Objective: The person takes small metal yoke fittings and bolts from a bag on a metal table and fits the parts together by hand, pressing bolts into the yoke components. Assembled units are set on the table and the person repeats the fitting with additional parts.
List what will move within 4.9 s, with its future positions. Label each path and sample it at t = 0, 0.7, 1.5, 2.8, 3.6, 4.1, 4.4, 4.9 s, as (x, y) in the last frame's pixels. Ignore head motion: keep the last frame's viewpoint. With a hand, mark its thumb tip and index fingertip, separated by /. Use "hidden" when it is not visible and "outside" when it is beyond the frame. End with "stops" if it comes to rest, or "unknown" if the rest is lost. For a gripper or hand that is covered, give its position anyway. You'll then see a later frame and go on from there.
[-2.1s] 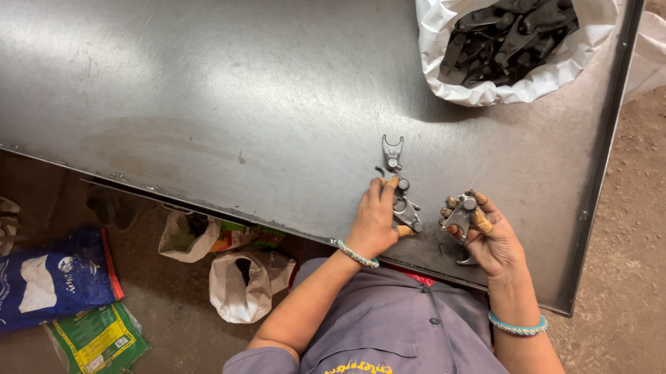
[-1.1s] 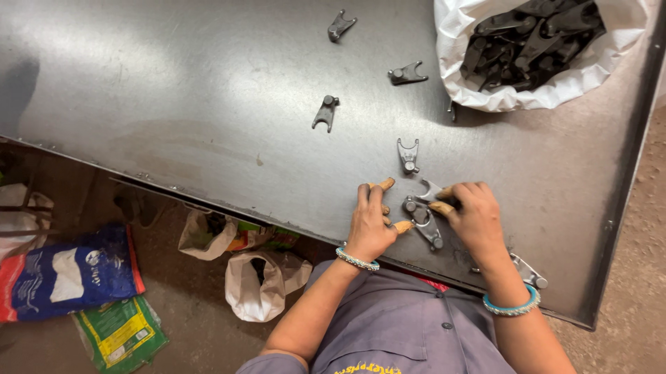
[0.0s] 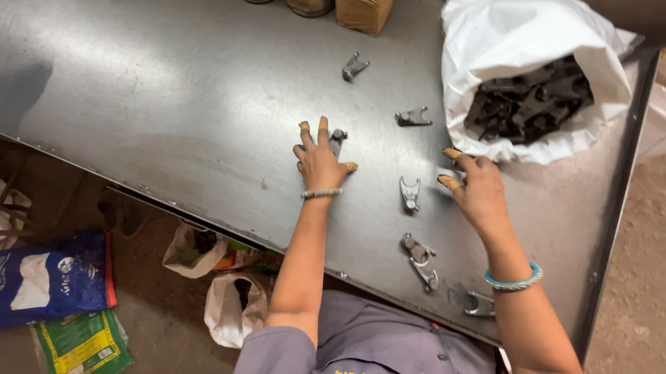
metal yoke fitting: (336, 142) (356, 103) (401, 190) (398, 220) stops
metal yoke fitting: (355, 68) (354, 68) (405, 175) (402, 200) stops
metal yoke fitting: (412, 117) (412, 117) (424, 181) (427, 217) stops
metal yoke fitting: (458, 166) (452, 228) (457, 253) (432, 288) (436, 290) (438, 279) (438, 279) (447, 280)
left hand: (358, 169)/(328, 119) (352, 109)/(357, 56) (397, 198)/(426, 169) (424, 293)/(427, 278) (421, 278)/(427, 270) (426, 287)/(422, 265) (427, 284)/(424, 265) (419, 266)/(423, 258)
right hand: (443, 179)/(451, 155) (468, 236)/(465, 222) (449, 260)/(468, 246) (437, 313)/(472, 289) (437, 314)/(474, 286) (439, 302)/(462, 279) (435, 291)/(455, 269) (468, 288)/(470, 252)

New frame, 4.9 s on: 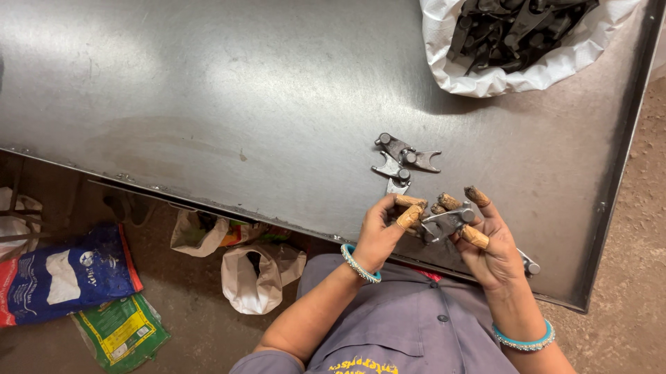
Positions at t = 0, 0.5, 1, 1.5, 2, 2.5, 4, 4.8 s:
metal yoke fitting: (420, 159) (420, 159) (420, 159) (420, 159) (420, 159) (420, 159) (424, 161) (425, 200)
metal yoke fitting: (446, 223) (444, 220) (436, 211) (428, 208) (444, 207) (468, 161) hidden hidden
left hand: (416, 212)/(420, 204) (421, 214)/(422, 206) (412, 205)/(412, 203) (401, 197)/(402, 194) (387, 190)/(390, 192) (403, 213)/(383, 175) (394, 221)/(377, 182) (402, 196)/(404, 183)
right hand: (468, 229)/(470, 192) (463, 225)/(456, 198) (461, 214)/(448, 227) (439, 223)/(431, 217) (437, 225)/(431, 215) (464, 192)/(455, 172) (414, 165)/(421, 142) (442, 199)/(428, 188)

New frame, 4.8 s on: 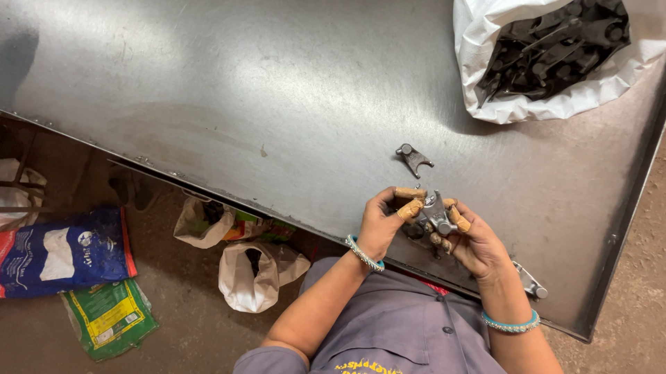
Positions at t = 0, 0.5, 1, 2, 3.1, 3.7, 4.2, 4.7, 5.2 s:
metal yoke fitting: (417, 178) (417, 178) (417, 178) (409, 200) hidden hidden hidden hidden hidden
metal yoke fitting: (413, 159) (413, 159) (413, 159) (413, 159) (432, 185) (429, 186) (441, 214) (431, 217) (428, 225)
metal yoke fitting: (437, 213) (425, 218) (429, 227) hidden hidden hidden hidden hidden hidden
left hand: (417, 206)/(419, 194) (407, 204)/(409, 200) (413, 206)/(410, 213) (388, 175)/(384, 148) (401, 208)/(399, 187) (397, 201)/(393, 176) (422, 230)/(419, 189) (414, 215)/(417, 200) (408, 208)/(411, 194)
right hand: (455, 213)/(441, 202) (442, 228)/(446, 209) (458, 214)/(441, 220) (400, 212)/(425, 193) (459, 227)/(456, 227) (432, 196)/(430, 176) (461, 222)/(471, 199) (455, 223)/(447, 206) (451, 232)/(447, 233)

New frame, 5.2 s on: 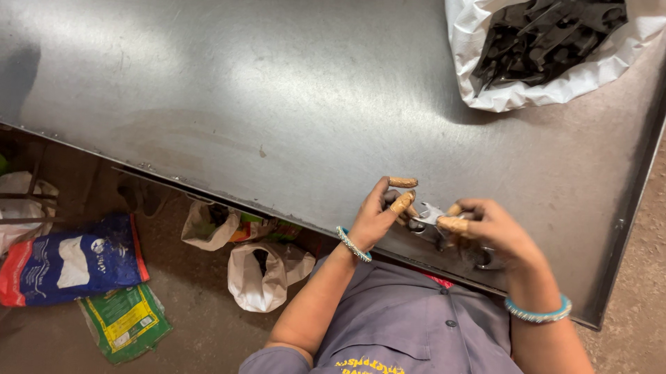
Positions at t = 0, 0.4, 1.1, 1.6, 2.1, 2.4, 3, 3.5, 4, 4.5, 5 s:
metal yoke fitting: (423, 221) (423, 221) (458, 195) (470, 204) (469, 212) (470, 217) (464, 219) (438, 227) (230, 174) hidden hidden
metal yoke fitting: (428, 236) (428, 236) (447, 221) (427, 215) (434, 203) (435, 202) (438, 197) (438, 197) (440, 188) (438, 191) (439, 200)
left hand: (409, 198)/(413, 185) (390, 184)/(389, 168) (456, 257)/(459, 230) (420, 235)/(428, 220) (424, 217)/(426, 198) (429, 208)/(419, 192) (440, 209)/(448, 196) (426, 215)/(423, 210) (221, 180)/(220, 183) (151, 211)/(148, 212) (300, 165)/(255, 123)
right hand: (455, 221)/(451, 223) (422, 224)/(421, 195) (480, 200)/(480, 174) (463, 213)/(487, 187) (463, 226)/(496, 200) (475, 232)/(492, 204) (482, 230)/(473, 217) (459, 228)/(459, 219) (431, 214)/(453, 195) (445, 205)/(455, 196) (438, 211)/(463, 190)

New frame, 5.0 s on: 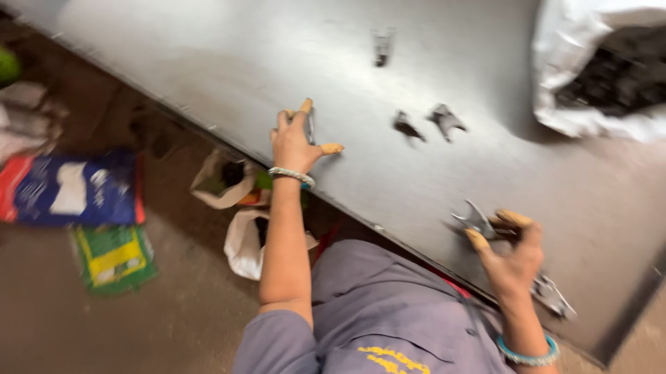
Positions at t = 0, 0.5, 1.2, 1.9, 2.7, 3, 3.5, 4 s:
metal yoke fitting: (477, 221) (473, 226) (500, 232) hidden hidden hidden hidden hidden
metal yoke fitting: (310, 125) (413, 105) (455, 127) (574, 189) stops
metal yoke fitting: (407, 127) (435, 130) (484, 186) (533, 204) stops
metal yoke fitting: (446, 121) (446, 121) (474, 167) (485, 185) (499, 236) (511, 240) (502, 241) (492, 228)
metal yoke fitting: (382, 48) (382, 48) (382, 48) (384, 46) (466, 183) (482, 186) (521, 179) (521, 179)
left hand: (342, 153)/(306, 100) (413, 162)/(444, 99) (450, 213)/(490, 170) (392, 84)/(376, 22) (453, 208)/(452, 173) (457, 216)/(459, 183) (473, 240)/(473, 217) (470, 225)/(474, 220)
right hand: (471, 231)/(503, 217) (471, 238)/(502, 222) (516, 240)/(505, 234) (482, 191)/(473, 169) (490, 245)/(501, 227) (522, 252)/(541, 233) (524, 252)/(537, 229) (504, 244)/(496, 234)

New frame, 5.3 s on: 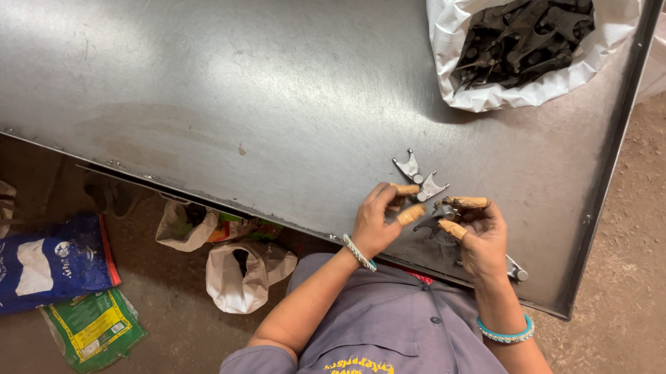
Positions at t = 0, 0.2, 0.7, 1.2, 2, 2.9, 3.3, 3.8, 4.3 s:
metal yoke fitting: (430, 188) (430, 188) (430, 188) (430, 188) (414, 209) (515, 48) hidden hidden hidden
metal yoke fitting: (409, 167) (409, 167) (409, 167) (409, 167) (400, 168) (408, 201) (407, 198) (424, 208) (435, 199)
left hand: (418, 212)/(415, 192) (422, 223)/(417, 211) (409, 203)/(409, 208) (396, 199)/(396, 200) (400, 190)/(403, 170) (413, 220)/(412, 205) (383, 192)/(377, 179) (404, 201)/(410, 192) (393, 182)/(387, 169)
right hand: (449, 224)/(463, 203) (447, 220)/(459, 201) (450, 215)/(440, 207) (447, 223)/(450, 221) (422, 223)/(437, 217) (514, 159)/(525, 146) (407, 216)/(421, 198) (439, 217)/(433, 212) (443, 191)/(444, 188)

